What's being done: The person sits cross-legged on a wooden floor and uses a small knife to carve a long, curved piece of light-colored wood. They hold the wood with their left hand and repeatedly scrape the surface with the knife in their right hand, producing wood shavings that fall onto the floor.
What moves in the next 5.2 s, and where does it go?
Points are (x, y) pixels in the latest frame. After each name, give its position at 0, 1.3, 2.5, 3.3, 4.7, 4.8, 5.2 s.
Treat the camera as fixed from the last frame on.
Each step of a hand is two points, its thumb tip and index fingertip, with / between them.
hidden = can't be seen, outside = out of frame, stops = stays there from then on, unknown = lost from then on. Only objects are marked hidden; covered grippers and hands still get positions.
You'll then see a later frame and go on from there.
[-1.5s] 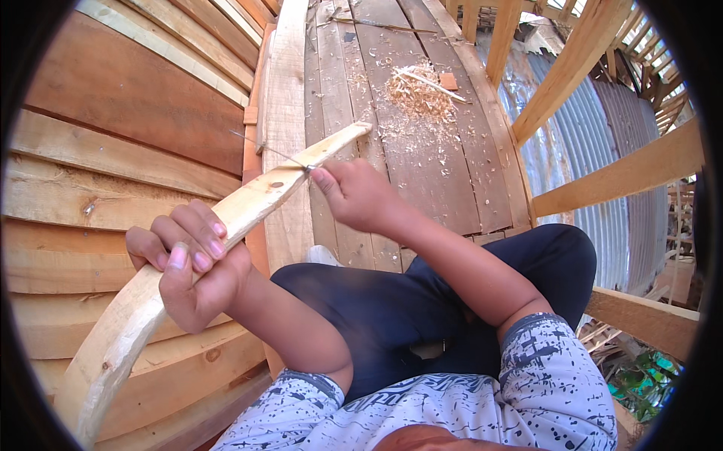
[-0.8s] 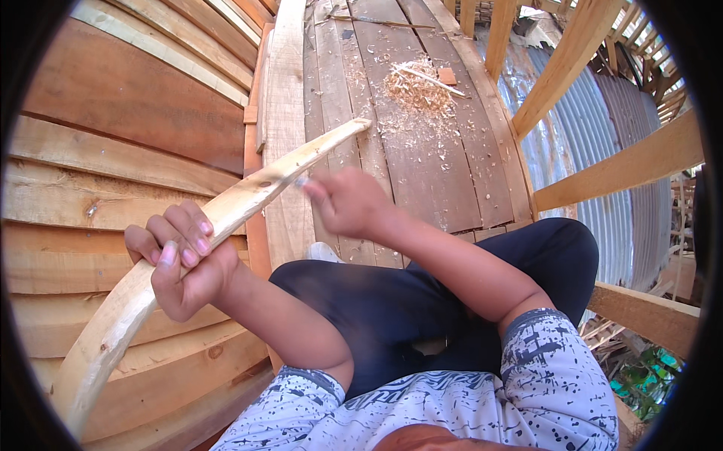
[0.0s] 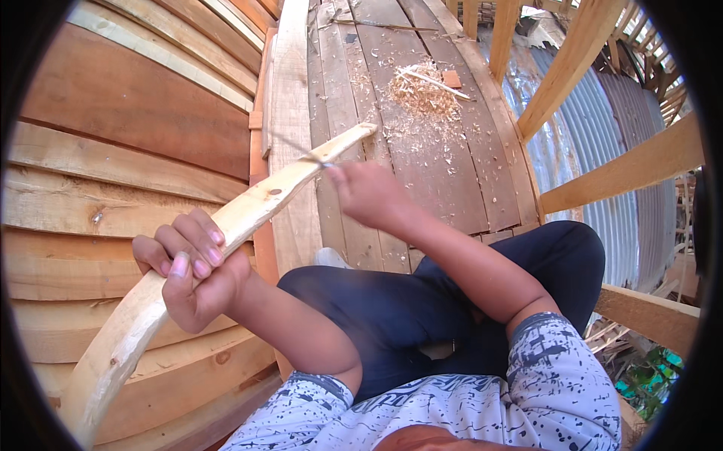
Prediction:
small carving knife: (317, 159) (318, 164) (314, 171) (315, 168) (323, 162) (353, 147) (311, 169)
right hand: (339, 168)/(351, 182) (341, 168)/(353, 181) (336, 175)/(346, 184) (331, 179)/(344, 186) (337, 174)/(344, 181) (358, 158)/(364, 167) (325, 177)/(331, 185)

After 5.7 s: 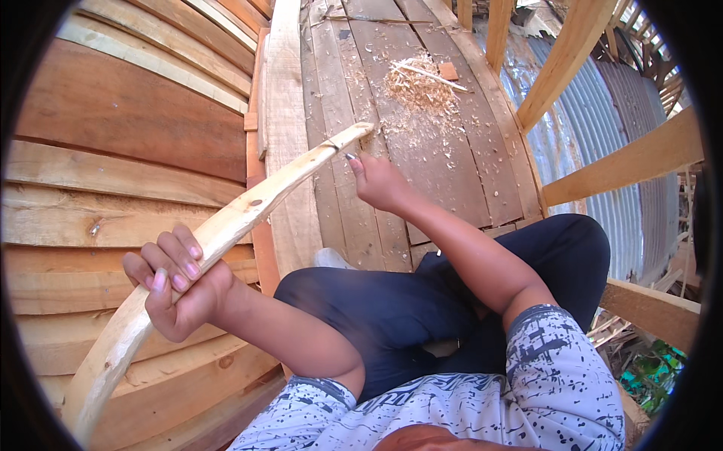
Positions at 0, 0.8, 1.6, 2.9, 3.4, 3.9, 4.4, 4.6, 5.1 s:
long curved light wood piece: (217, 235) (216, 237) (222, 241) (210, 251) (209, 248) (210, 246) (210, 245) (205, 253) (202, 255)
small carving knife: (341, 151) (312, 167) (307, 175) (312, 176) (339, 161) (352, 150) (366, 145) (330, 163) (322, 163)
left hand: (158, 277)/(155, 285) (159, 277)/(153, 283) (177, 293)/(159, 293) (146, 296)/(142, 301) (147, 290)/(141, 295) (145, 288)/(142, 294) (141, 271)/(145, 288) (139, 278)/(147, 296) (137, 277)/(147, 297)
right hand: (342, 163)/(349, 172) (330, 174)/(333, 180) (323, 182)/(335, 193) (324, 184)/(330, 191) (346, 165)/(358, 183) (361, 158)/(371, 172) (369, 167)/(370, 171) (348, 170)/(356, 179) (324, 168)/(336, 180)

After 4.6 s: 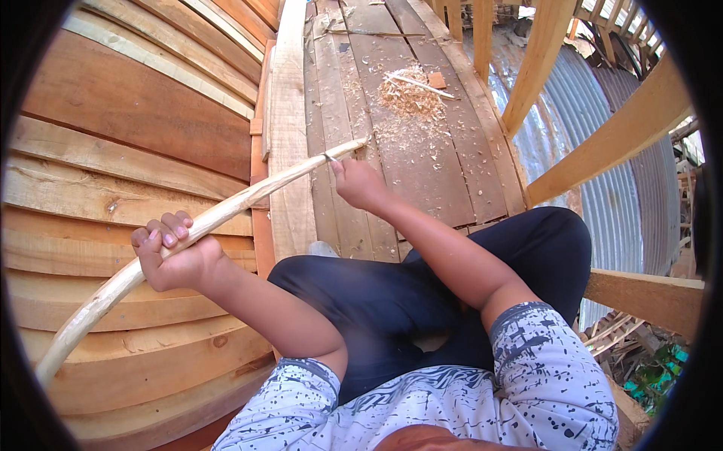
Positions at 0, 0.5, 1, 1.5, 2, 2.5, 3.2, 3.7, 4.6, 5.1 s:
long curved light wood piece: (211, 218) (209, 220) (207, 216) (208, 214) (208, 217) (204, 197) (216, 202) (223, 193) (211, 206) (213, 195)
small carving knife: (330, 159) (322, 157) (348, 146) (327, 153) (322, 158) (349, 141) (308, 150) (339, 136) (289, 161) (337, 137)
left hand: (151, 232)/(155, 251) (150, 232)/(156, 250) (151, 227)/(157, 248) (153, 224)/(159, 243) (151, 230)/(157, 247) (125, 205)/(140, 201) (142, 218)/(165, 239) (149, 208)/(170, 231) (150, 214)/(168, 238) (146, 205)/(164, 229)
right hand: (346, 166)/(354, 175) (323, 161)/(334, 174) (348, 154)/(355, 166) (340, 161)/(348, 171) (337, 162)/(344, 173) (356, 143)/(362, 156) (314, 156)/(325, 173) (339, 142)/(346, 155) (304, 168)/(318, 182) (338, 141)/(352, 159)

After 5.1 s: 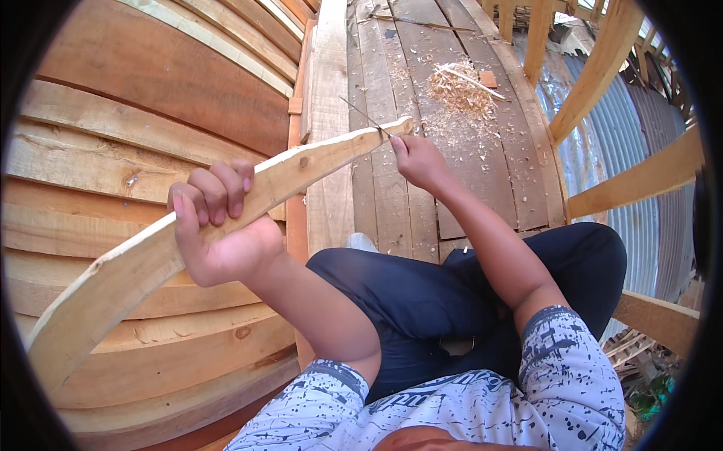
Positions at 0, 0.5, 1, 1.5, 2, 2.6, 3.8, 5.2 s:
long curved light wood piece: (262, 188) (261, 200) (281, 186) (265, 196) (266, 194) (267, 191) (274, 186) (271, 251)
small carving knife: (384, 132) (331, 155) (397, 131) (329, 157) (385, 133) (342, 149) (360, 137) (426, 124)
left hand: (178, 197)/(199, 225) (179, 217)/(198, 238) (191, 221)/(210, 238) (180, 224)/(199, 242) unknown
right hand: (386, 136)/(397, 156) (353, 161)/(371, 179) (396, 140)/(402, 158) (347, 165)/(364, 181) (388, 142)/(396, 159) (355, 155)/(367, 171) (373, 145)/(379, 157) (435, 132)/(432, 140)

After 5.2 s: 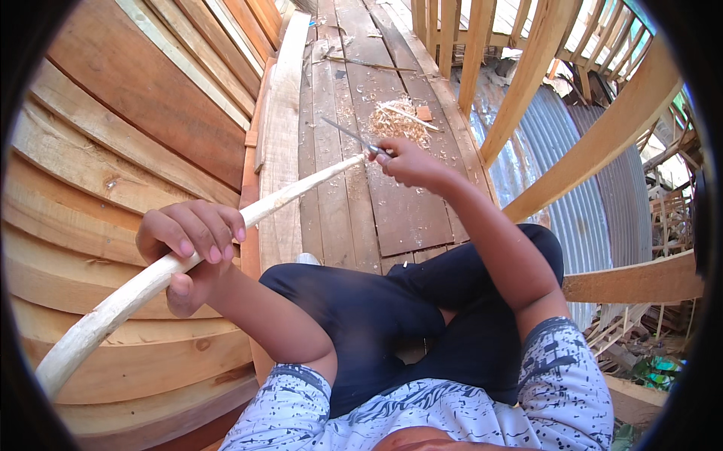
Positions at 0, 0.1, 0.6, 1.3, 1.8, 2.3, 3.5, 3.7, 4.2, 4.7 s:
long curved light wood piece: (246, 216) (269, 208) (269, 187) (266, 184) (256, 192) (254, 191) (250, 196) (257, 187) (257, 188) (263, 192)
small carving knife: (371, 148) (365, 167) (334, 181) (354, 173) (328, 186) (330, 178) (318, 185) (348, 170) (339, 176) (344, 176)
left hand: (180, 284)/(187, 243) (193, 271)/(202, 228) (193, 187)/(191, 197) (195, 184)/(190, 196) (189, 193)/(185, 207) (190, 189)/(179, 200) (190, 191)/(181, 203) (194, 181)/(182, 195) (197, 194)/(187, 200) (209, 219)/(190, 215)
right hand: (378, 154)/(376, 162) (368, 166)/(365, 182) (354, 167)/(358, 194) (368, 165)/(373, 188) (343, 177)/(351, 203) (348, 167)/(351, 192) (344, 170)/(350, 198) (363, 166)/(365, 189) (354, 169)/(356, 190) (360, 181)/(363, 197)

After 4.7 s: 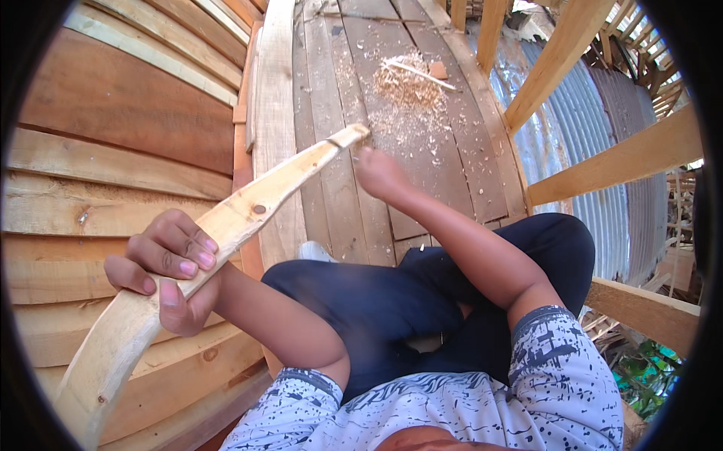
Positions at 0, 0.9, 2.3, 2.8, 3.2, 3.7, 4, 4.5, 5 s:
long curved light wood piece: (226, 227) (206, 226) (199, 213) (210, 201) (229, 206) (221, 220) (215, 225) (199, 228) (199, 231)
small carving knife: (345, 151) (316, 163) (365, 144) (354, 144) (356, 145) (313, 166) (297, 176) (303, 176) (343, 147)
left hand: (166, 284)/(147, 279) (117, 251)/(133, 269) (103, 212)/(110, 232) (171, 246)/(194, 214) (203, 231)/(218, 223) (204, 259)/(213, 240) (200, 265)/(210, 244) (185, 262)/(195, 243) (210, 259)/(219, 230)
right hand: (363, 156)/(368, 173) (327, 164)/(338, 179) (364, 149)/(374, 167) (358, 148)/(363, 168) (361, 148)/(364, 161) (333, 164)/(346, 181) (313, 184)/(326, 196) (320, 185)/(335, 198) (351, 152)/(366, 171)

